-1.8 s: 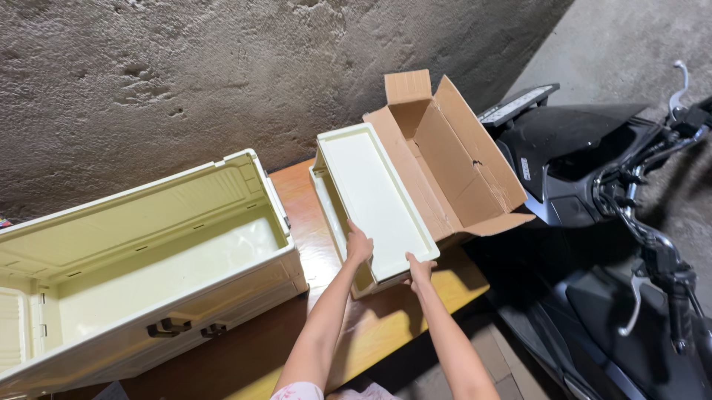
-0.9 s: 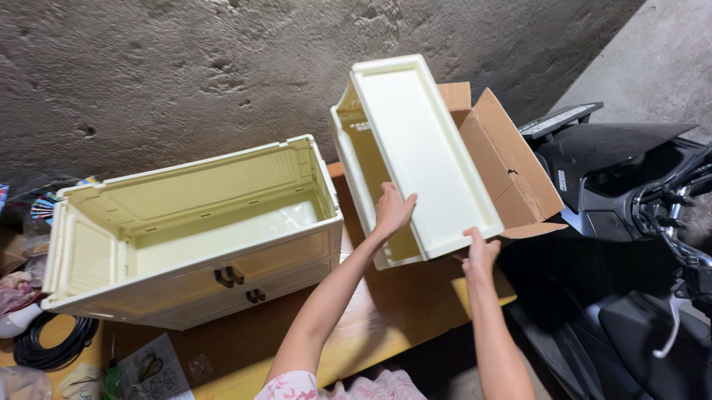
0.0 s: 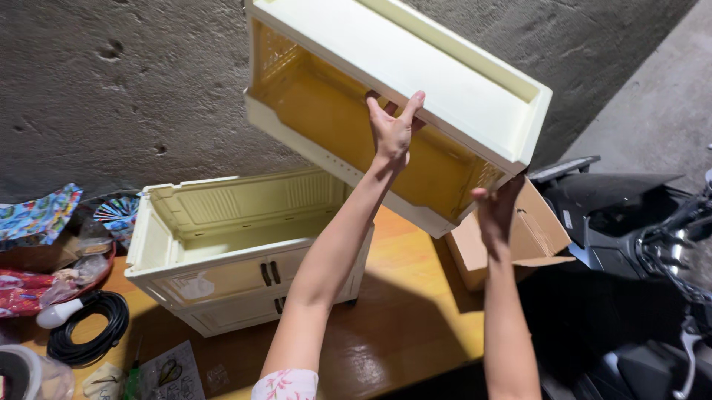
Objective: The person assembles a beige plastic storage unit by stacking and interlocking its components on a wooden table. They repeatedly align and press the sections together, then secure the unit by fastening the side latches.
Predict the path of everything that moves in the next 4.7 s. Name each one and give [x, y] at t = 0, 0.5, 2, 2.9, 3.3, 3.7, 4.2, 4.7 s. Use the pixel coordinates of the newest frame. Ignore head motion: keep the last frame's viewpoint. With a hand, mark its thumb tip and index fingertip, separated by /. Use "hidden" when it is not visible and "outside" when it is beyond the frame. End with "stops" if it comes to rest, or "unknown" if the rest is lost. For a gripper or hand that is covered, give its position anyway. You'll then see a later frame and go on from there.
beige plastic open shelf tier: [395, 106] [310, 116] [266, 147] [265, 149] [266, 154] [259, 151] [251, 154] [258, 148]
beige plastic wheeled cabinet with doors: [254, 253] [254, 253] [254, 253] [254, 253] [254, 253] [254, 253] [286, 276] [284, 275]
left hand: [419, 98]/[375, 93] [329, 105]/[304, 92] [301, 234]/[295, 223] [305, 233]/[299, 216] [326, 234]/[315, 213] [332, 223]/[300, 205] [307, 209]/[246, 243] [281, 210]/[219, 238]
right hand: [475, 189]/[519, 161] [423, 158]/[432, 147] [385, 162]/[387, 152] [385, 176]/[387, 168] [382, 194]/[381, 181] [406, 185]/[382, 175] [379, 176]/[364, 178] [383, 183]/[371, 196]

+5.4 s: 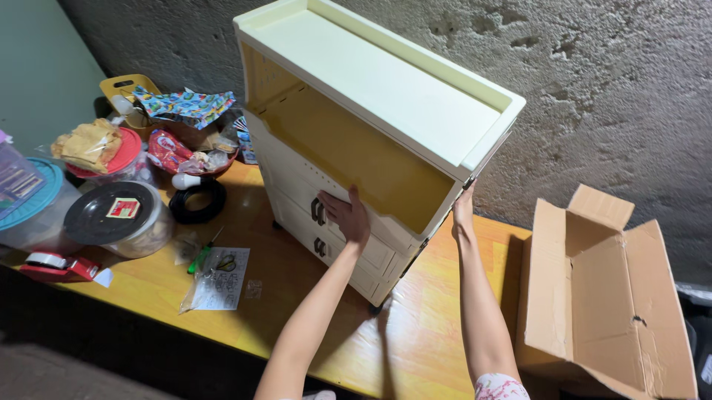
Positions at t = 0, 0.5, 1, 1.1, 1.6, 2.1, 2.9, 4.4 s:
beige plastic open shelf tier: [369, 117] [411, 137] [451, 153] [456, 158] [472, 157] [459, 159] [437, 151] [444, 155]
beige plastic wheeled cabinet with doors: [332, 231] [334, 228] [335, 227] [340, 227] [358, 236] [348, 237] [334, 228] [345, 233]
dark brown side latch: hidden [402, 273] [402, 273] [402, 273] [402, 273] [402, 273] [402, 273] [391, 257]
left hand: [353, 187]/[320, 192] [363, 190]/[337, 189] [371, 191]/[355, 186] [375, 190]/[361, 184] [386, 171]/[388, 172] [362, 192]/[369, 186] [372, 223]/[358, 216] [377, 265]/[369, 226]
right hand: [472, 184]/[463, 177] [492, 225]/[492, 216] [508, 274]/[514, 268] [509, 281]/[517, 274] [492, 281]/[500, 277] [484, 278]/[491, 270] [460, 264]/[472, 248] [411, 271]/[430, 265]

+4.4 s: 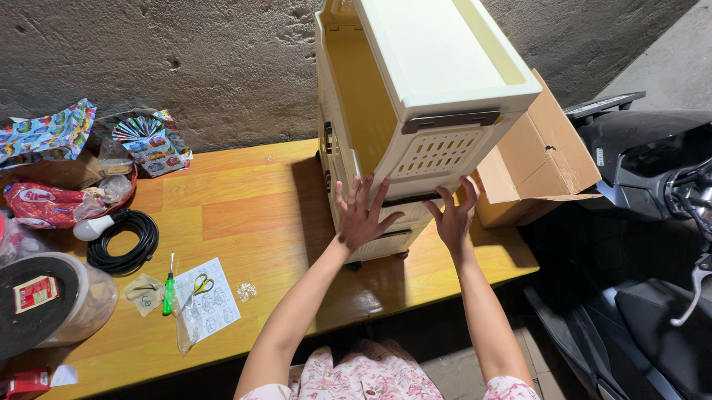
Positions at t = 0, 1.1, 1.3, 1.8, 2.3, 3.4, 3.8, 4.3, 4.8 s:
left hand: [401, 212]/[385, 182] [396, 199]/[370, 178] [395, 196]/[370, 176] [398, 199]/[372, 175] [396, 196]/[370, 177] [397, 208]/[372, 179] [396, 204]/[373, 179] [395, 198]/[373, 177] [397, 200]/[371, 173]
right hand: [424, 202]/[441, 188] [422, 196]/[457, 169] [422, 194]/[458, 169] [425, 197]/[460, 167] [423, 194]/[459, 167] [428, 216]/[457, 168] [430, 200]/[461, 168] [429, 191]/[460, 169] [429, 194]/[461, 167]

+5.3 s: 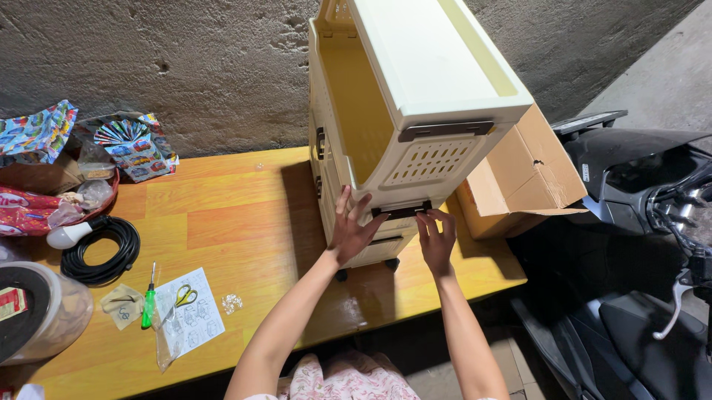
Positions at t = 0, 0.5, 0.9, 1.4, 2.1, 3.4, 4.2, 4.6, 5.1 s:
left hand: [380, 219]/[387, 214] [389, 224]/[382, 212] [390, 182]/[374, 177] [392, 206]/[367, 175] [393, 204]/[367, 179] [388, 205]/[370, 176] [386, 206]/[346, 176] stops
right hand: [417, 216]/[421, 213] [414, 215]/[416, 208] [414, 206]/[427, 197] [413, 206]/[452, 173] [412, 205]/[453, 174] [416, 200]/[453, 169] stops

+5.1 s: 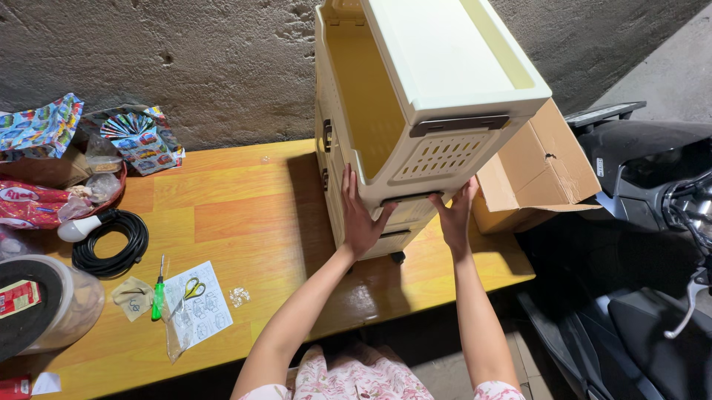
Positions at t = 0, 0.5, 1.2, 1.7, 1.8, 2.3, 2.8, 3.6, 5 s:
left hand: [394, 204]/[351, 173] [392, 199]/[350, 176] [386, 182]/[376, 170] [384, 186]/[373, 178] [383, 185]/[373, 178] [387, 183]/[375, 177] [390, 190]/[375, 175] [393, 197]/[371, 177] [390, 197]/[365, 175]
right hand: [427, 196]/[463, 168] [428, 193]/[460, 171] [473, 157]/[480, 144] [461, 173]/[481, 163] [447, 183]/[468, 180] [416, 213]/[418, 210] [415, 200]/[482, 170] [418, 196]/[459, 170] [426, 193]/[453, 167]

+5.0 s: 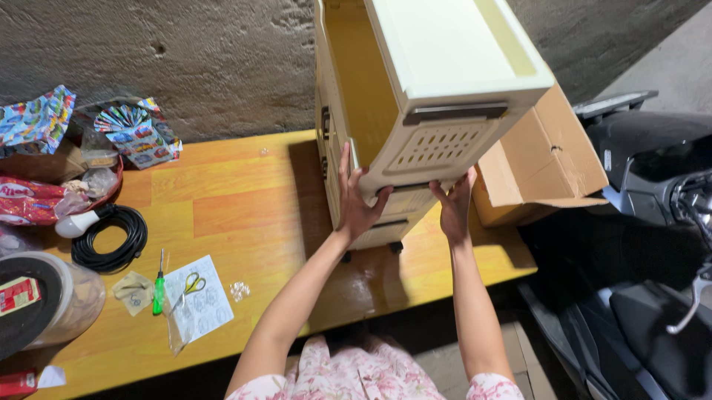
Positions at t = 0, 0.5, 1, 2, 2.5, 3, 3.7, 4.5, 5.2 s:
beige plastic open shelf tier: [418, 76] [427, 74] [405, 83] [395, 57] [372, 69] [375, 78] [377, 64] [381, 68] [387, 64]
beige plastic wheeled cabinet with doors: [360, 189] [366, 192] [338, 188] [337, 190] [345, 200] [361, 217] [359, 201] [356, 204] [353, 201]
dark brown side latch: [408, 187] [412, 201] [412, 201] hidden hidden hidden hidden hidden hidden
left hand: [391, 188]/[365, 166] [357, 181]/[350, 150] [381, 218]/[359, 188] [355, 154]/[368, 133] [387, 177]/[398, 149] [364, 193]/[372, 160] [375, 165]/[375, 143] [339, 181]/[333, 164] [236, 125]/[226, 108]
right hand: [428, 185]/[456, 158] [458, 172]/[467, 155] [469, 172]/[474, 148] [408, 183]/[432, 169] [448, 175]/[468, 155] [405, 185]/[418, 157] [417, 145]/[423, 117] [361, 181]/[352, 154] [283, 183]/[301, 178]

